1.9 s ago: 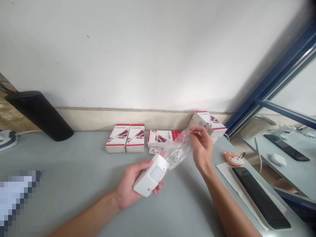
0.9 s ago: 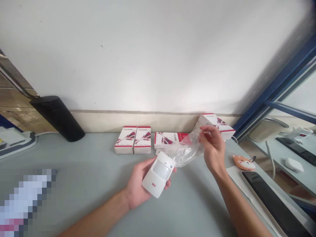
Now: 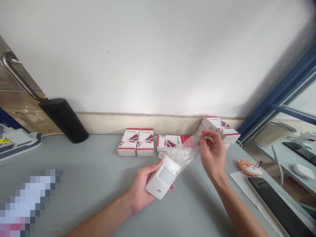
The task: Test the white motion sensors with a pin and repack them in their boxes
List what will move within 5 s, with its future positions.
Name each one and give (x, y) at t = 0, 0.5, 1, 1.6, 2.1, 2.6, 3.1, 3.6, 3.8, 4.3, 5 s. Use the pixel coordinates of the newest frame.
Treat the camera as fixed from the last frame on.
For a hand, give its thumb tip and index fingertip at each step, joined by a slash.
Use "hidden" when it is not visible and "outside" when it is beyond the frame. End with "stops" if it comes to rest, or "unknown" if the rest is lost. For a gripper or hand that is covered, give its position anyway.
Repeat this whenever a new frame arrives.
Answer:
white motion sensor: (162, 178) (160, 173) (159, 172) (157, 169) (156, 169) (156, 170) (162, 164) (171, 162) stops
clear plastic bag: (185, 153) (175, 143) (170, 141) (163, 140) (166, 141) (161, 144) (167, 142) (165, 139) (169, 138) (172, 140) (176, 145)
left hand: (163, 161)/(171, 166) (160, 156)/(167, 155) (160, 158)/(162, 150) (158, 161)/(157, 155) (155, 161)/(154, 153) (154, 161)/(154, 158) (155, 164)/(157, 156) (168, 167)/(167, 154) (170, 168)/(171, 158) (167, 167)/(169, 157) (168, 164)/(164, 156)
right hand: (201, 136)/(202, 134) (187, 148)/(183, 147) (172, 155)/(168, 148) (168, 161)/(164, 154) (164, 161)/(161, 157) (165, 160)/(161, 160) (168, 160)/(164, 154) (177, 152)/(173, 154) (179, 152)/(176, 155) (179, 153)/(175, 154) (177, 170)/(173, 160)

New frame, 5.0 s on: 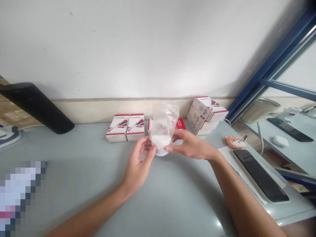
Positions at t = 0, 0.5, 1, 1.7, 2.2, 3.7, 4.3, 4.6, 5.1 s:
white motion sensor: (161, 143) (156, 144) (158, 143) (163, 145) (162, 148) (146, 132) (149, 136) (150, 134) (154, 140)
clear plastic bag: (164, 126) (160, 129) (149, 128) (163, 142) (162, 146) (148, 132) (153, 134) (153, 132) (154, 138)
left hand: (155, 145)/(153, 138) (145, 141)/(147, 139) (146, 141)/(147, 137) (162, 159)/(163, 145) (166, 159)/(162, 150) (138, 131)/(144, 125) (145, 136)/(148, 126) (155, 145)/(137, 123) (153, 147)/(152, 137)
right hand: (164, 149)/(161, 141) (158, 153)/(156, 142) (159, 149)/(159, 142) (167, 160)/(162, 147) (166, 165)/(155, 151) (159, 140)/(161, 142) (162, 133)/(163, 124) (166, 128)/(166, 129) (167, 125)/(170, 132)

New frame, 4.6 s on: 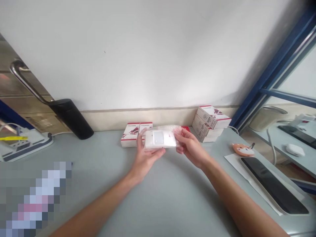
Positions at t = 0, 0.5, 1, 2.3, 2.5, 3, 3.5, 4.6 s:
white motion sensor: (160, 139) (163, 144) (166, 145) (171, 145) (169, 140) (155, 147) (161, 156) (213, 118)
clear plastic bag: (162, 137) (163, 143) (166, 145) (171, 145) (169, 140) (156, 147) (161, 156) (213, 118)
red and white sensor box: (171, 130) (171, 130) (171, 130) (171, 130) (171, 130) (171, 130) (171, 130) (182, 132)
left hand: (164, 149)/(148, 129) (162, 151)/(161, 141) (163, 149)/(160, 142) (162, 152)/(167, 139) (155, 145)/(166, 144) (145, 135)/(152, 145) (151, 139)/(159, 151) (187, 135)/(188, 122)
right hand: (173, 133)/(174, 134) (175, 131)/(177, 137) (179, 131)/(182, 141) (182, 131)/(183, 139) (185, 130)/(184, 137) (174, 153)/(167, 155) (160, 173)/(152, 147) (201, 121)/(221, 108)

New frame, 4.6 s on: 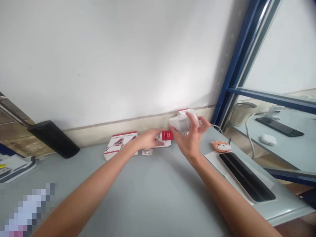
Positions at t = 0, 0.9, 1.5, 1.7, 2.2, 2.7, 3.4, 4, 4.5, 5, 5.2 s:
white motion sensor: (183, 123) (153, 145) (151, 150) (149, 154) (148, 155) (147, 156) (145, 157) (132, 159) (130, 168) (132, 171) (127, 170)
clear plastic bag: (183, 123) (153, 144) (151, 149) (149, 153) (149, 154) (148, 155) (146, 155) (132, 158) (130, 168) (132, 170) (127, 169)
red and white sensor box: (159, 140) (131, 177) (125, 165) (127, 166) (128, 165) (123, 166) (124, 167) (124, 170) (128, 171) (129, 177) (123, 176)
left hand: (166, 141)/(167, 128) (129, 154)/(143, 149) (136, 170)/(139, 148) (141, 175)/(141, 157) (140, 173)/(140, 156) (134, 171)/(137, 159) (134, 171)/(135, 158) (128, 170)/(123, 151) (127, 174)/(122, 159) (127, 177)/(120, 171) (121, 174)/(114, 159)
right hand: (174, 127)/(186, 114) (146, 157)/(158, 130) (144, 165)/(155, 135) (142, 169)/(154, 138) (142, 170)/(152, 140) (140, 170)/(152, 140) (140, 170)/(148, 141) (136, 179)/(129, 157) (136, 186)/(122, 174) (155, 153)/(149, 146) (150, 158)/(146, 149)

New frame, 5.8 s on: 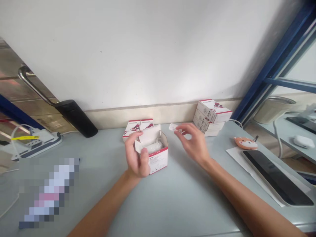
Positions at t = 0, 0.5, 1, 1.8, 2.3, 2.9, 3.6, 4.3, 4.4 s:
red and white sensor box: (155, 155) (154, 151) (160, 150) (158, 150) (164, 151) (162, 149) (160, 147) (163, 149) (162, 149)
small white mounting bracket: (173, 127) (157, 149) (157, 154) (159, 155) (165, 158) (163, 156) (160, 153) stops
left hand: (148, 150)/(142, 134) (149, 153)/(151, 132) (152, 159)/(160, 135) (159, 152)/(163, 136) (162, 155)/(169, 152) (161, 155)/(167, 155) (158, 154)/(162, 146) stops
right hand: (177, 133)/(176, 132) (166, 153)/(162, 152) (163, 158)/(162, 159) (175, 151)/(169, 153) (170, 149)/(172, 151) (170, 148)/(167, 148) (170, 149)/(165, 143) (168, 154)/(166, 151) (169, 154)/(165, 152)

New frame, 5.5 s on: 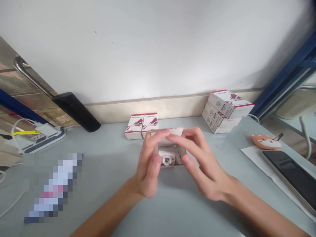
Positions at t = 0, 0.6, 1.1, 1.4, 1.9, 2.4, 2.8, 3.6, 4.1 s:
red and white sensor box: (170, 149) (168, 160) (173, 166) (173, 165) (197, 120) (130, 119) (134, 120) stops
left hand: (160, 157)/(169, 134) (164, 149)/(161, 127) (165, 154)/(174, 143) (160, 143)/(164, 141) (125, 124)/(127, 122) (129, 123)/(128, 119) (138, 127)/(131, 117) (149, 134)/(153, 122) (148, 136)/(158, 130)
right hand: (181, 159)/(169, 137) (177, 152)/(178, 142) (175, 155)/(173, 146) (173, 153)/(171, 135) (190, 131)/(199, 116) (124, 131)/(117, 125) (158, 126)/(155, 108) (224, 110)/(237, 97) (222, 111)/(235, 99)

